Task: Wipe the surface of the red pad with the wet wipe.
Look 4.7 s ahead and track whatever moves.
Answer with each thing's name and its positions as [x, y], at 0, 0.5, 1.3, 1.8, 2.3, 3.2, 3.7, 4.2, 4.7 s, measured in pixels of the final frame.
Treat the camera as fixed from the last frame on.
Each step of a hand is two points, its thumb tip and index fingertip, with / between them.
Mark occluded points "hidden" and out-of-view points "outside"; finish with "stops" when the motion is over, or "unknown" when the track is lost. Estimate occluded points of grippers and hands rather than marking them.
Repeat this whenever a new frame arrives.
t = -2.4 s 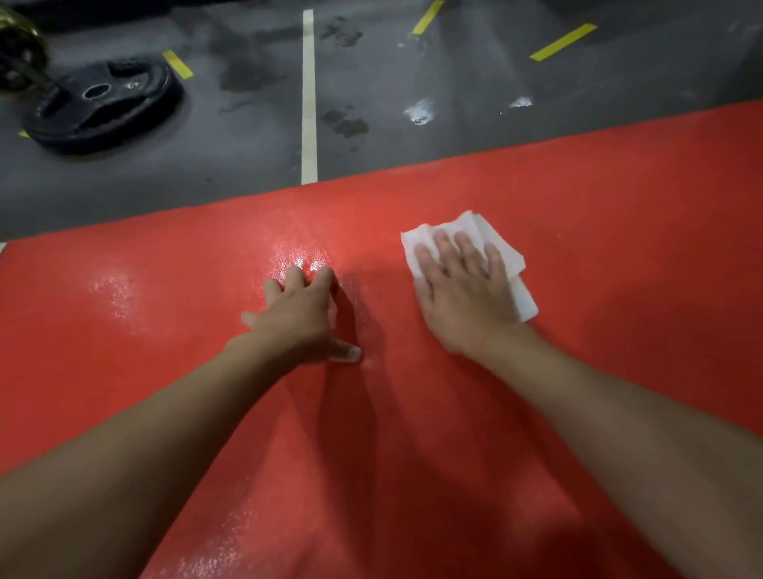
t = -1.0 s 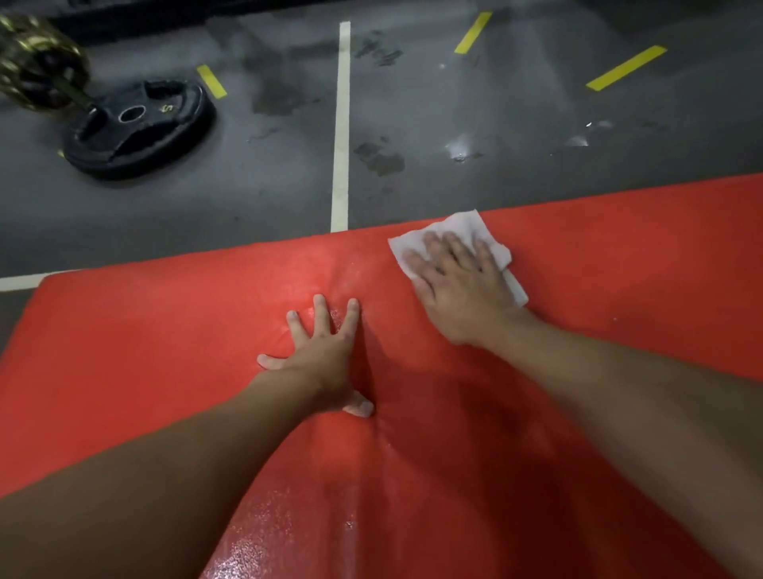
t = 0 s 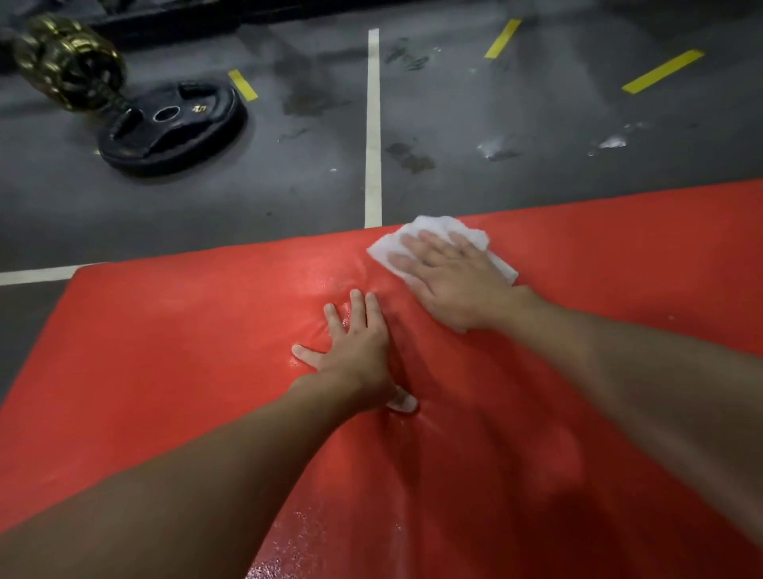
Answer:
white wet wipe: [442, 259] [450, 292] [480, 332] [433, 394] [503, 416] [473, 504] [479, 578] outside outside
left hand: [414, 412]/[366, 294] [361, 465]/[361, 332] [368, 459]/[353, 342] [362, 512]/[352, 365] [363, 510]/[347, 367] outside/[343, 446] outside/[339, 481] outside/[330, 519] outside/[292, 561]
right hand: [409, 271]/[394, 245] [398, 297]/[403, 263] [430, 328]/[438, 290] [382, 407]/[384, 355] [450, 413]/[458, 364] [421, 522]/[415, 454] outside/[419, 507] outside/[499, 570] outside

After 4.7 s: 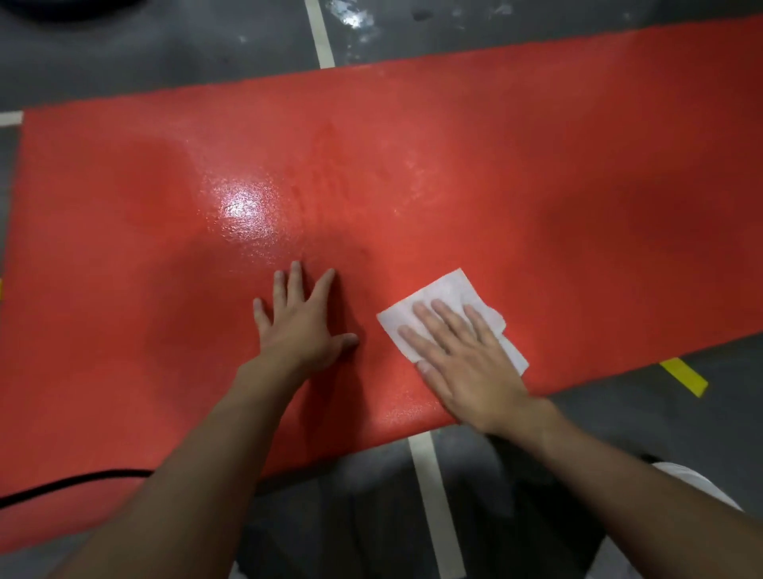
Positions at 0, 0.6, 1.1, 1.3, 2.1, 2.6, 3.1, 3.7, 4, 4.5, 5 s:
white wet wipe: [452, 332] [402, 332] [407, 312] [399, 303] [392, 288] [428, 255] [380, 262] [370, 242] [374, 227] [394, 198] [357, 196]
left hand: [357, 338]/[331, 265] [324, 325]/[300, 257] [298, 321]/[300, 258] [295, 314]/[295, 256] [316, 310]/[280, 244] [312, 314]/[272, 237] [314, 316]/[274, 235] [313, 290]/[277, 234] [309, 289]/[277, 205] [311, 294]/[284, 216] [299, 261]/[267, 182]
right hand: [423, 364]/[409, 327] [367, 366]/[358, 327] [367, 329]/[366, 290] [369, 327]/[355, 294] [356, 312]/[350, 278] [395, 262]/[394, 229] [352, 289]/[339, 263] [343, 270]/[330, 247] [343, 252]/[332, 230] [356, 200]/[362, 172] [328, 209]/[321, 185]

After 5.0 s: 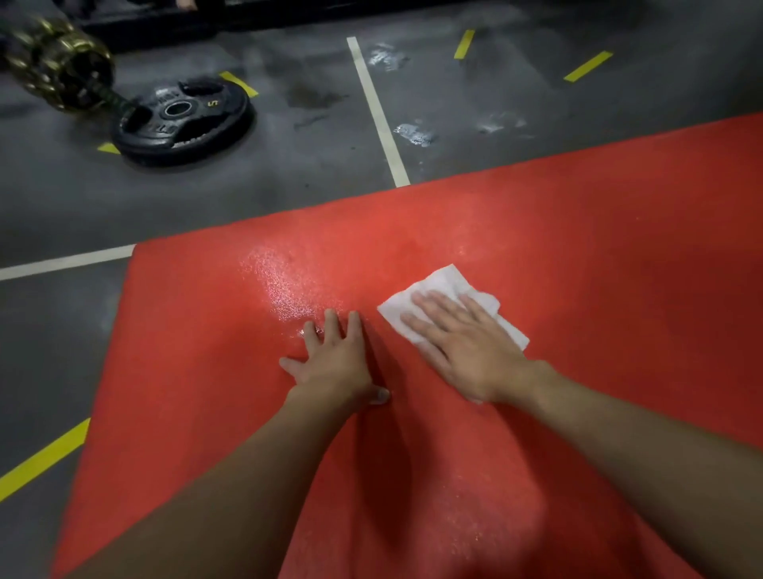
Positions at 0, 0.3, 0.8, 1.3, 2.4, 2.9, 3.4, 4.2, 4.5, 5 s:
white wet wipe: [451, 319] [443, 314] [461, 285] [439, 261] [411, 215] [400, 206] [360, 240] [401, 253] [410, 259] [381, 303]
left hand: [389, 396]/[353, 306] [391, 395]/[357, 321] [378, 368]/[339, 280] [377, 372]/[341, 282] [347, 371]/[324, 272] [347, 372]/[324, 274] [349, 373]/[322, 276] [350, 372]/[305, 280] [350, 366]/[306, 285] [352, 405]/[311, 307]
right hand: [421, 336]/[408, 306] [412, 334]/[397, 306] [421, 289]/[422, 259] [406, 272]/[397, 251] [376, 226]/[372, 204] [367, 206]/[367, 190] [330, 256]/[320, 236] [367, 259]/[366, 235] [375, 269]/[372, 243] [351, 326]/[337, 302]

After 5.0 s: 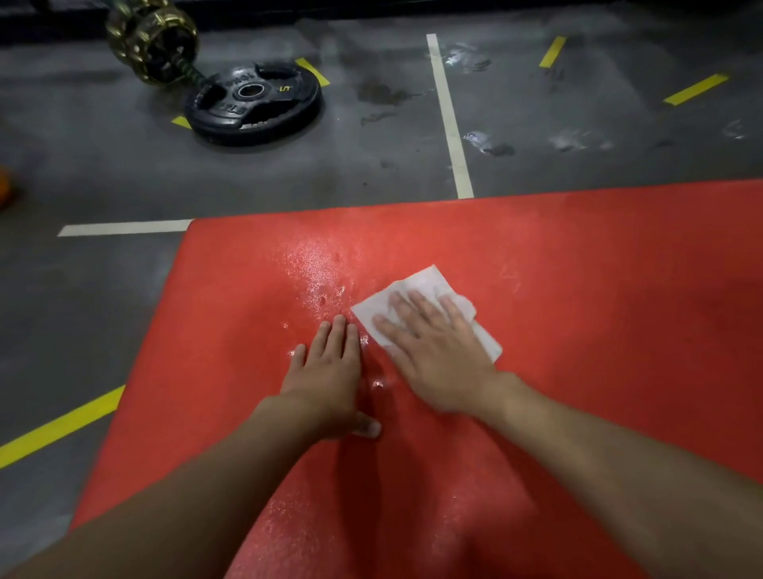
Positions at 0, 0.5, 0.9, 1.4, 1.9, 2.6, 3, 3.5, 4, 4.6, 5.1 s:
white wet wipe: [427, 324] [458, 355] [438, 403] [466, 438] [495, 476] outside outside outside [417, 495] [406, 460] [392, 443]
left hand: [379, 428]/[352, 315] [365, 479]/[356, 347] [372, 481]/[349, 368] [371, 536]/[346, 414] outside/[345, 437] outside/[348, 456] [294, 546]/[275, 460] [288, 570]/[257, 481] [290, 570]/[253, 448] [286, 574]/[255, 431] [293, 523]/[261, 422]
right hand: [391, 344]/[379, 314] [412, 363]/[414, 325] [399, 438]/[384, 392] [417, 455]/[418, 403] [451, 495]/[450, 432] outside/[413, 555] outside/[395, 562] outside/[327, 561] [372, 517]/[365, 454] [360, 485]/[352, 429] [341, 473]/[345, 413]

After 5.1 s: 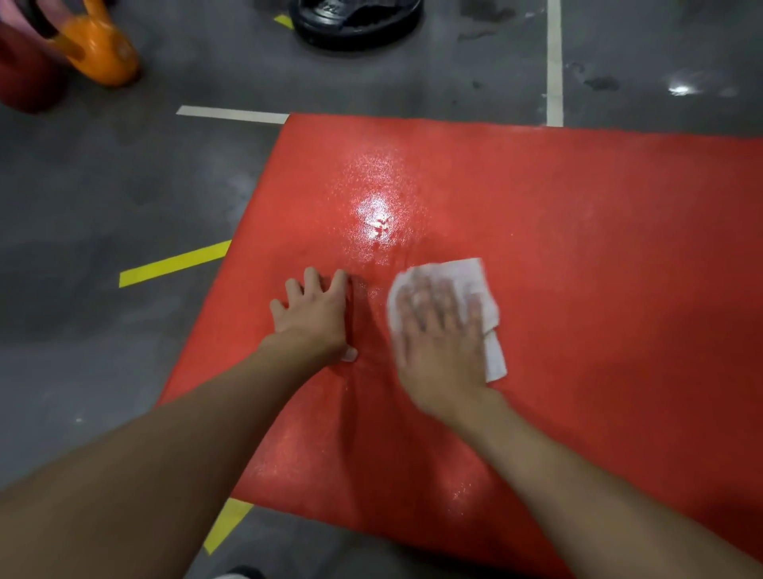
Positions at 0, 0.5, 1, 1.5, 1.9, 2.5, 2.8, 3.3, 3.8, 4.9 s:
white wet wipe: [446, 319] [475, 278] [442, 268] [461, 242] [445, 225] [445, 201] [462, 185] [438, 167] [460, 144] [382, 176]
left hand: [356, 359]/[340, 282] [369, 344]/[340, 270] [365, 338]/[352, 235] [378, 296]/[356, 220] [379, 296]/[358, 216] [352, 237]/[357, 158] [353, 237]/[359, 158] [349, 241]/[359, 160] [353, 240]/[360, 161] [328, 230]/[339, 164]
right hand: [400, 330]/[409, 290] [436, 283]/[440, 249] [401, 283]/[399, 251] [421, 240]/[433, 208] [409, 233]/[411, 203] [411, 209]/[416, 184] [431, 187]/[439, 160] [407, 162]/[420, 137] [431, 133]/[442, 121] [349, 182]/[358, 161]

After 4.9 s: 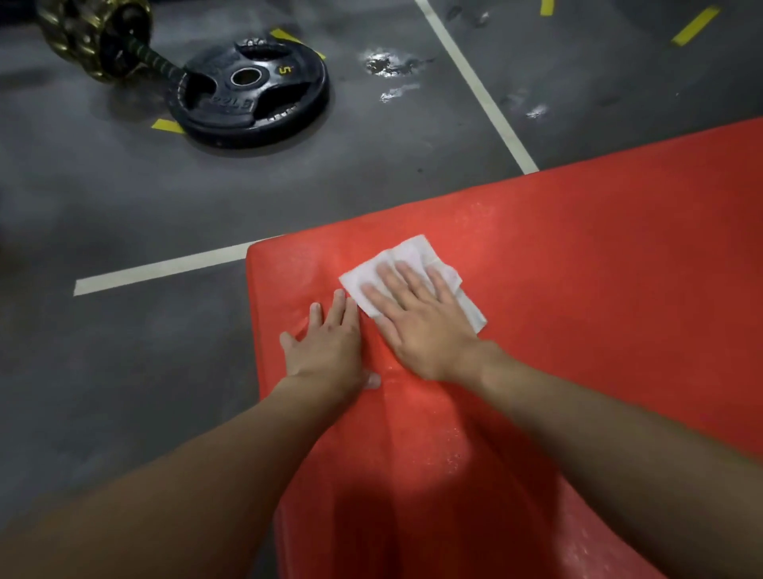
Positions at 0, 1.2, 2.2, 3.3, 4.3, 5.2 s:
white wet wipe: [411, 293] [436, 356] [459, 420] [516, 530] outside [439, 568]
left hand: [376, 380]/[349, 292] [409, 460]/[354, 340] [407, 490]/[367, 377] outside/[385, 440] [386, 537]/[386, 448] [319, 524]/[345, 457]
right hand: [380, 315]/[369, 281] [394, 376]/[390, 332] [420, 459]/[407, 409] [462, 566]/[459, 491] outside outside/[385, 538]

